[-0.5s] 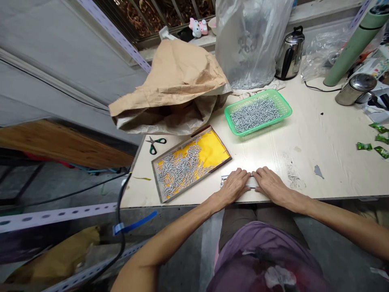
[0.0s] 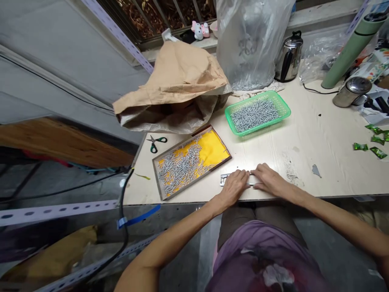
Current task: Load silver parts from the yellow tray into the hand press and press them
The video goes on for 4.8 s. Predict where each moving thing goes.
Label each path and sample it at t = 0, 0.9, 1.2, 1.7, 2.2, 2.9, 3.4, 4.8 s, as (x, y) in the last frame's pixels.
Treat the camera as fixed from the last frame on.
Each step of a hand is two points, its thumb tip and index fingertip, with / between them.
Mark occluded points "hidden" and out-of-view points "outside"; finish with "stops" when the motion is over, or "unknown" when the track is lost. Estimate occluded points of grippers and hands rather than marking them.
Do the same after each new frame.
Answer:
silver hand press pliers: (233, 179) (233, 190) (233, 185) (236, 183) (235, 186) (236, 186) (235, 186) (233, 180)
left hand: (249, 183)/(249, 175) (266, 205)/(263, 186) (221, 159)/(225, 158) (221, 152)/(224, 154) (231, 190)/(227, 193) (231, 193)/(227, 196) (230, 193)/(227, 195) (252, 182)/(248, 184)
right hand: (253, 182)/(252, 177) (214, 186)/(215, 188) (233, 112)/(231, 114) (244, 180)/(243, 179) (248, 189)/(248, 189) (246, 191)/(245, 182) (249, 189)/(244, 165) (256, 180)/(255, 183)

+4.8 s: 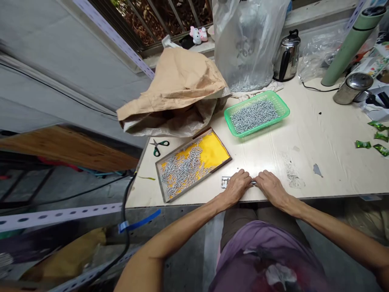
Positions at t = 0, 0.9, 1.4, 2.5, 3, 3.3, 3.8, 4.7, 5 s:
silver hand press pliers: (233, 182) (231, 192) (232, 188) (233, 187) (233, 184) (233, 184) (233, 185) (231, 181) (232, 181)
left hand: (253, 183)/(248, 185) (262, 208)/(260, 192) (227, 176)/(232, 170) (229, 190)/(226, 193) (226, 190)/(226, 193) (228, 192)/(226, 194) (224, 191)/(223, 195) (245, 182)/(245, 180) (248, 189)/(250, 177)
right hand: (256, 181)/(255, 183) (226, 187)/(227, 188) (221, 125)/(220, 127) (251, 193)/(253, 196) (253, 183)/(250, 187) (248, 187)/(243, 162) (248, 184)/(248, 170) (250, 179)/(250, 181) (251, 175)/(249, 169)

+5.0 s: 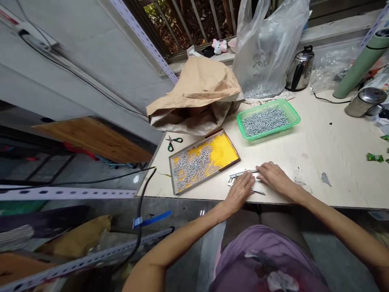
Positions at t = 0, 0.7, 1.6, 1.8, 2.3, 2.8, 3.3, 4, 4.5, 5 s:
silver hand press pliers: (239, 180) (236, 189) (236, 182) (238, 183) (240, 183) (239, 184) (239, 187) (238, 186) (239, 179) (239, 180)
small silver metal part: hidden hidden hidden hidden (229, 182) (230, 185) (231, 190) (230, 187) hidden hidden
left hand: (254, 190)/(257, 178) (264, 208)/(262, 190) (220, 165)/(219, 169) (217, 162)/(218, 164) (232, 184)/(229, 186) (233, 188)/(228, 191) (234, 193)/(226, 197) (234, 189)/(231, 188) (253, 191)/(256, 176) (255, 190)/(256, 177)
right hand: (258, 177)/(256, 171) (227, 188)/(231, 190) (250, 158)/(247, 158) (253, 185)/(252, 187) (254, 190)/(253, 191) (252, 190)/(253, 192) (254, 191)/(253, 192) (251, 189)/(249, 176) (258, 190)/(257, 177) (257, 188)/(256, 175)

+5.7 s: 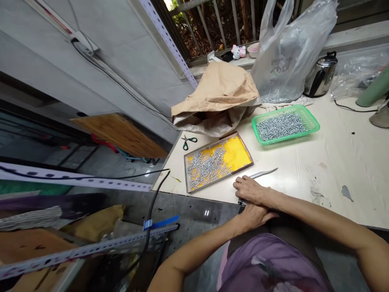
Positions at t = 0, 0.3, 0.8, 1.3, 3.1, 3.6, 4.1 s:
silver hand press pliers: (249, 197) (256, 193) (252, 192) (248, 192) hidden hidden (252, 193)
left hand: (278, 213)/(279, 197) (248, 186)/(254, 184) unknown
right hand: (240, 196)/(243, 198) (240, 158)/(241, 159) (274, 169)/(272, 162) (268, 202)/(265, 194) unknown

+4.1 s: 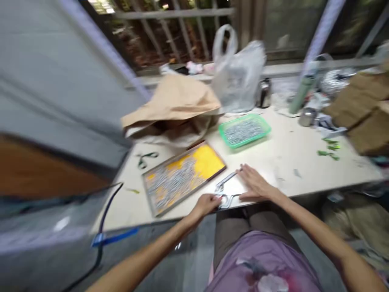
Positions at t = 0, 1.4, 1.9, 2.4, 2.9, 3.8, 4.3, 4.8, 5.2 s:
silver hand press pliers: (227, 194) (222, 187) (220, 186) (224, 191) (222, 194) (225, 189) (234, 188) stops
right hand: (238, 195)/(238, 171) (241, 195)/(238, 181) (235, 186)/(240, 186) (242, 167)/(243, 170) (216, 195)/(219, 196) (234, 192)/(232, 188) (246, 189)/(244, 186) (249, 185)/(248, 190) (250, 187)/(247, 191)

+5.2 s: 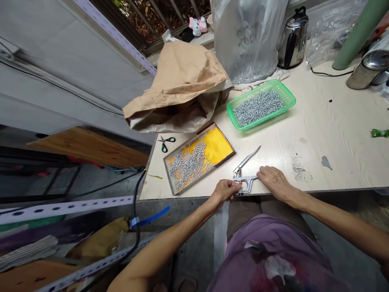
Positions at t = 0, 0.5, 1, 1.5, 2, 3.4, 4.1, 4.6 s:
silver hand press pliers: (246, 178) (246, 179) (246, 178) (246, 177) (245, 172) (238, 182) (237, 178) (241, 177)
left hand: (245, 185)/(240, 190) (244, 187)/(239, 191) (246, 187)/(238, 192) (245, 182)/(243, 181) (259, 181)/(260, 166) (266, 191)/(267, 186) (207, 159)/(208, 164) (233, 179)/(232, 184)
right hand: (263, 177)/(259, 180) (262, 178)/(258, 179) (259, 180)/(252, 156) (259, 178)/(260, 168) (267, 181)/(263, 169) (231, 182)/(234, 184) (245, 145)/(242, 145) (258, 182)/(260, 186)

